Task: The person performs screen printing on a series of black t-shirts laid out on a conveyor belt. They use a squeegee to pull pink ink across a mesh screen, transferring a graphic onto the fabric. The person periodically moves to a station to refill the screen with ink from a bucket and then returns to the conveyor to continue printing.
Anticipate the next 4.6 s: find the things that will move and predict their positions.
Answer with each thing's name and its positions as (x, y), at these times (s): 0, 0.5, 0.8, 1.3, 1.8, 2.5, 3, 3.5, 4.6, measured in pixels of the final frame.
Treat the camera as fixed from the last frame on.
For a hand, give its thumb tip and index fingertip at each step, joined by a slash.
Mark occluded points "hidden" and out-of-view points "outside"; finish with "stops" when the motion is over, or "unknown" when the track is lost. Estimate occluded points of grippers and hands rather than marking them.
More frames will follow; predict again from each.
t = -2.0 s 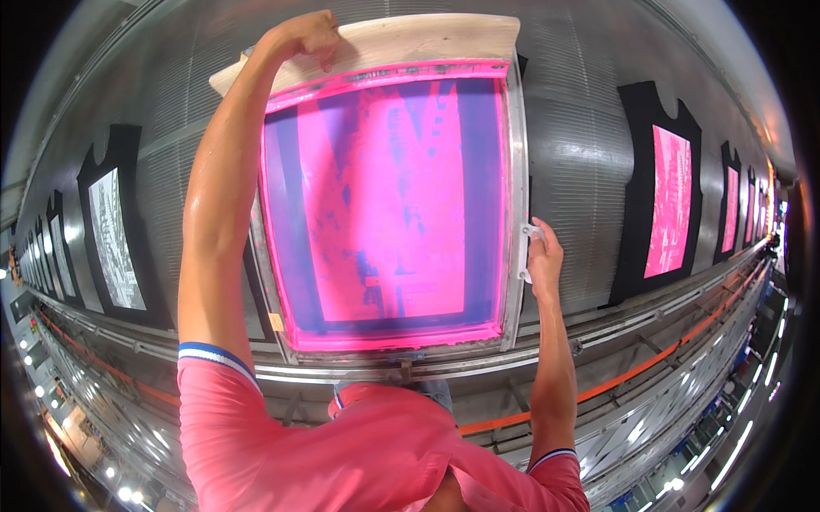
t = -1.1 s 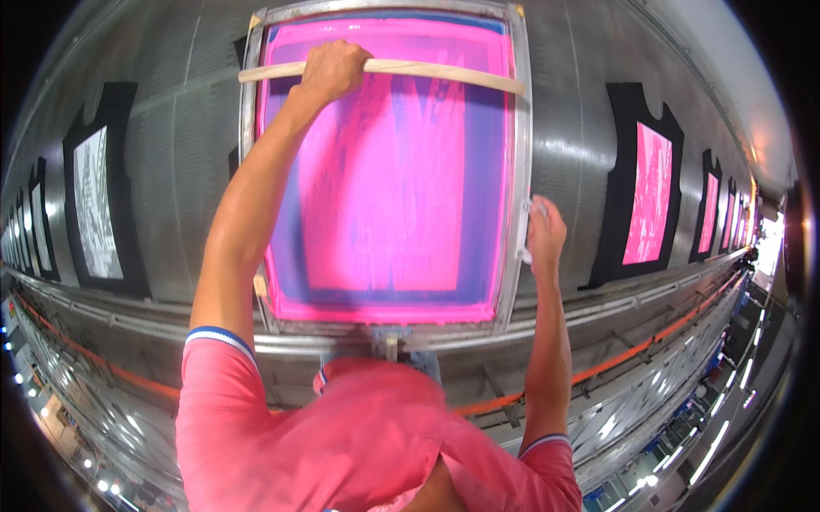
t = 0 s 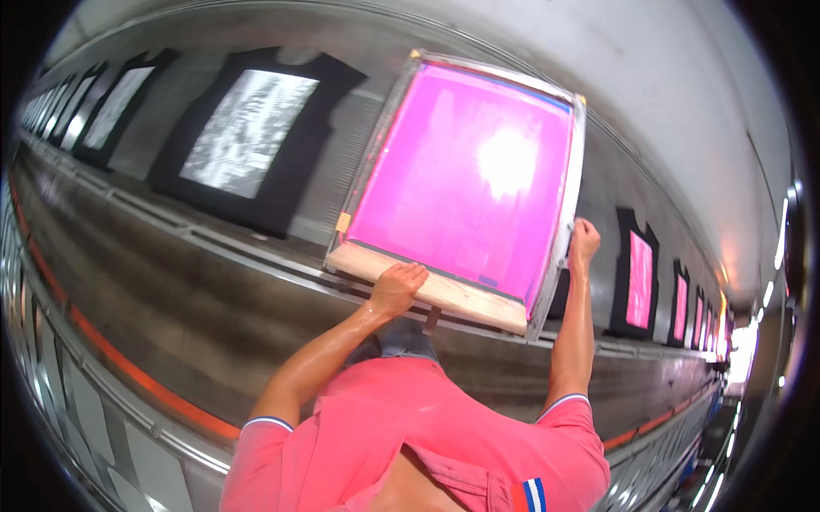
wooden squeegee: (427, 287) (244, 225) (220, 156) (205, 107) (188, 131) (220, 164) (207, 215) (211, 203) (236, 142)
metal-framed pink printing screen: (466, 183) (297, 149) (274, 154) (269, 158) (263, 160) (261, 158) (262, 153) (262, 156) (255, 148)
left hand: (411, 284)/(424, 271) (229, 225)/(241, 216) (204, 166)/(214, 154) (199, 118)/(194, 123) (186, 141)/(180, 144) (208, 173)/(209, 170) (197, 214)/(209, 202) (192, 197)/(208, 198) (226, 139)/(231, 141)
right hand: (578, 218)/(577, 218) (395, 161)/(394, 161) (354, 166)/(355, 167) (349, 174)/(354, 176) (341, 175)/(346, 178) (341, 168)/(346, 172) (343, 165)/(349, 167) (341, 164)/(347, 167) (287, 141)/(298, 139)

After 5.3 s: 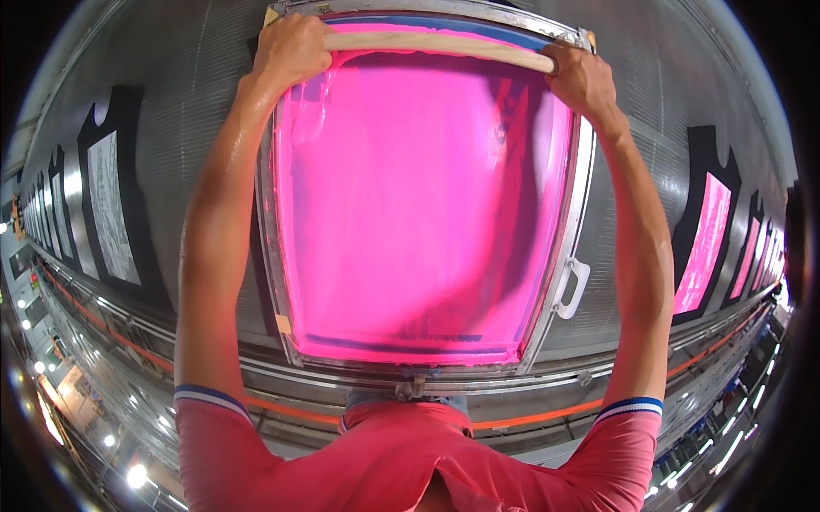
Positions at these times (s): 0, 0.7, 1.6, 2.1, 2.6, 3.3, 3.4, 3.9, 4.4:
wooden squeegee: (436, 45) (421, 290) (417, 349) (431, 44) (414, 186) (409, 346) (409, 345) (413, 340) (408, 320)
left hand: (314, 55)/(328, 48) (316, 289)/(329, 264) (316, 339)/(329, 322) (303, 53)/(320, 40) (299, 189)/(322, 159) (320, 342)/(331, 321) (321, 343)/(333, 325) (393, 339)/(407, 321) (379, 318)/(381, 309)
right hand: (560, 67)/(543, 55) (518, 292)/(513, 283) (515, 352)/(506, 341) (553, 64)/(543, 57) (544, 204)/(527, 183) (487, 352)/(487, 349) (490, 350)/(487, 346) (504, 353)/(500, 345) (556, 324)/(561, 299)

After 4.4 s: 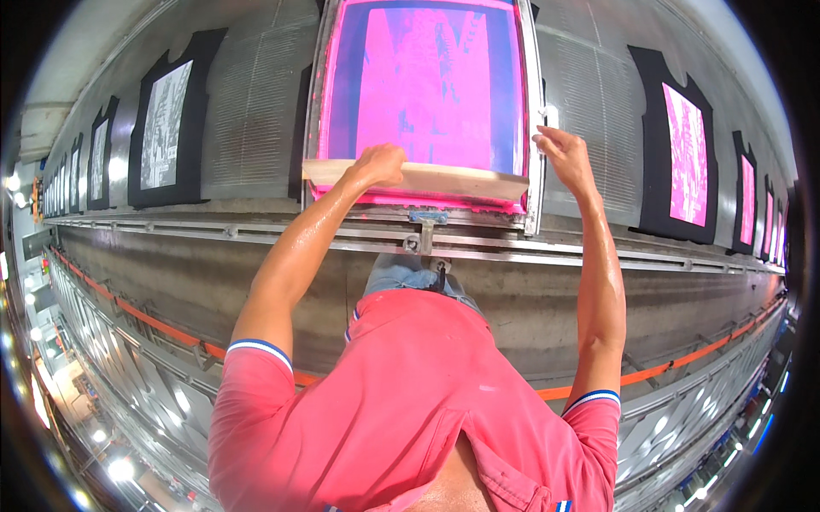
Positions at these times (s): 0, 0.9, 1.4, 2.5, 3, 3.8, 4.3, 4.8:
wooden squeegee: (416, 180) (421, 172) (421, 225) (364, 98) (465, 113) (420, 140) (421, 174) (423, 183)
metal-framed pink printing screen: (425, 87) (425, 91) (423, 101) (423, 99) (424, 99) (425, 93) (423, 99) (422, 106)
left hand: (390, 174)/(393, 171) (392, 168)/(393, 169) (412, 227)/(418, 212) (360, 126)/(354, 126) (471, 124)/(459, 127) (383, 153)/(393, 141) (394, 169)/(400, 168) (395, 179)/(396, 179)
right hand: (537, 136)/(540, 131) (547, 116)/(545, 109) (548, 109)/(547, 103) stops

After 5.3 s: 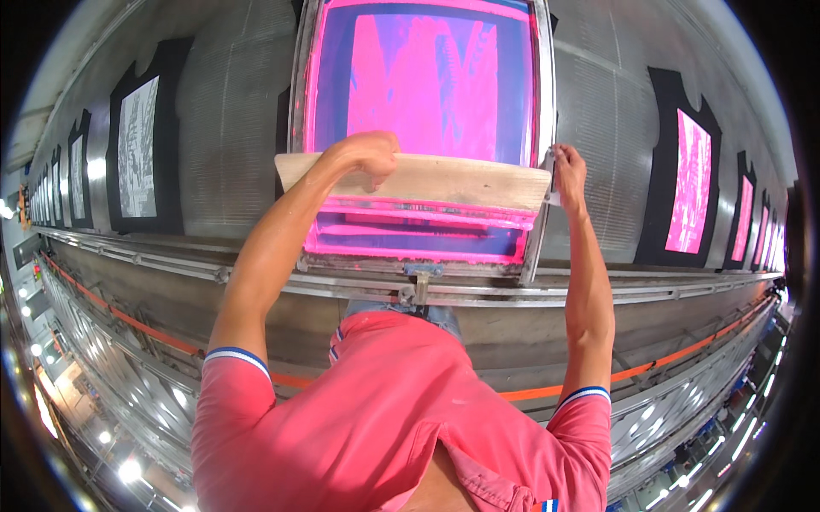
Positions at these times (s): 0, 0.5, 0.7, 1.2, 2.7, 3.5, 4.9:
wooden squeegee: (414, 183) (422, 99) (431, 21) (429, 8) (106, 319) hidden (102, 253)
metal-framed pink printing screen: (422, 122) (430, 117) (432, 124) (433, 126) (188, 181) (116, 281) (160, 163)
left hand: (374, 179)/(382, 176) (378, 94)/(390, 93) (397, 11)/(402, 16) (398, 5)/(419, 1) (104, 352)/(105, 331) unknown
right hand: (558, 148)/(554, 148) (568, 155)/(563, 155) (572, 160)/(567, 158) (573, 156)/(572, 156) (326, 250)/(316, 236) (139, 267)/(133, 265) (231, 126)/(241, 117)

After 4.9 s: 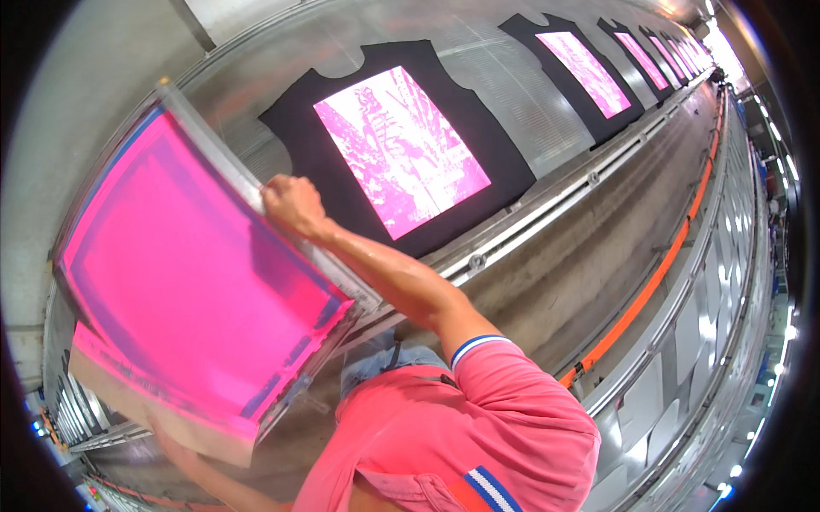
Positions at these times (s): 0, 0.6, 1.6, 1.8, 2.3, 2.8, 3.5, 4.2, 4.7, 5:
wooden squeegee: (156, 403) (306, 222) (327, 222) (338, 172) (356, 83) (367, 108) (453, 236) (436, 226) (430, 208) (409, 170)
metal-framed pink printing screen: (199, 275) (386, 144) (404, 155) (397, 154) stops
left hand: (151, 418)/(156, 407) (296, 224)/(305, 225) (323, 233)/(329, 231) (352, 192)/(345, 190) (338, 99)/(331, 95) (322, 132)/(326, 120) (406, 274)/(404, 255) (420, 235)/(417, 233) (409, 226)/(404, 214) (379, 184)/(377, 177)
right hand: (271, 190)/(272, 189) (484, 80)/(482, 82) (497, 113)/(496, 120) (486, 99)/(489, 94) (399, 59)/(400, 62) (414, 85)/(406, 83) (492, 211)/(492, 208) (515, 132)/(511, 133) (521, 133)/(518, 134) (490, 121)/(492, 118)

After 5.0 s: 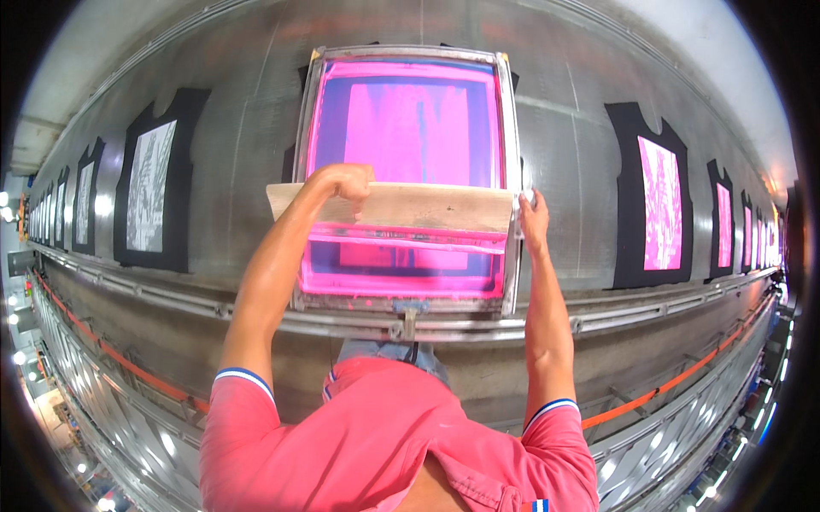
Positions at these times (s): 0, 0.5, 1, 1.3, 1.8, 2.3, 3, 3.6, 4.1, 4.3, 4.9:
wooden squeegee: (393, 209) (406, 79) (408, 76) (401, 172) (391, 319) (138, 249) (94, 373) (92, 382) (67, 347) (63, 343) (46, 312)
metal-framed pink printing screen: (405, 173) (408, 158) (406, 153) (408, 168) (403, 190) (247, 199) (111, 287) (89, 326) (71, 304) (66, 305) (49, 278)
left hand: (354, 209)/(360, 198) (370, 76)/(378, 68) (388, 76)/(402, 74) (380, 172)/(397, 162) (370, 322)/(382, 301) (142, 287)/(143, 291) (90, 368)/(94, 360) (91, 388)/(94, 385) (66, 348)/(70, 347) (61, 344)/(65, 343) (45, 314)/(47, 313)
right hand: (522, 196)/(529, 191) (545, 203)/(541, 199) (549, 203)/(547, 199) (546, 192)/(546, 187) (526, 196)/(528, 202) (375, 232)/(374, 225) (131, 274)/(129, 269) (83, 282)/(80, 281) (60, 267)/(59, 268) (53, 271)/(52, 272) (39, 256)/(39, 255)

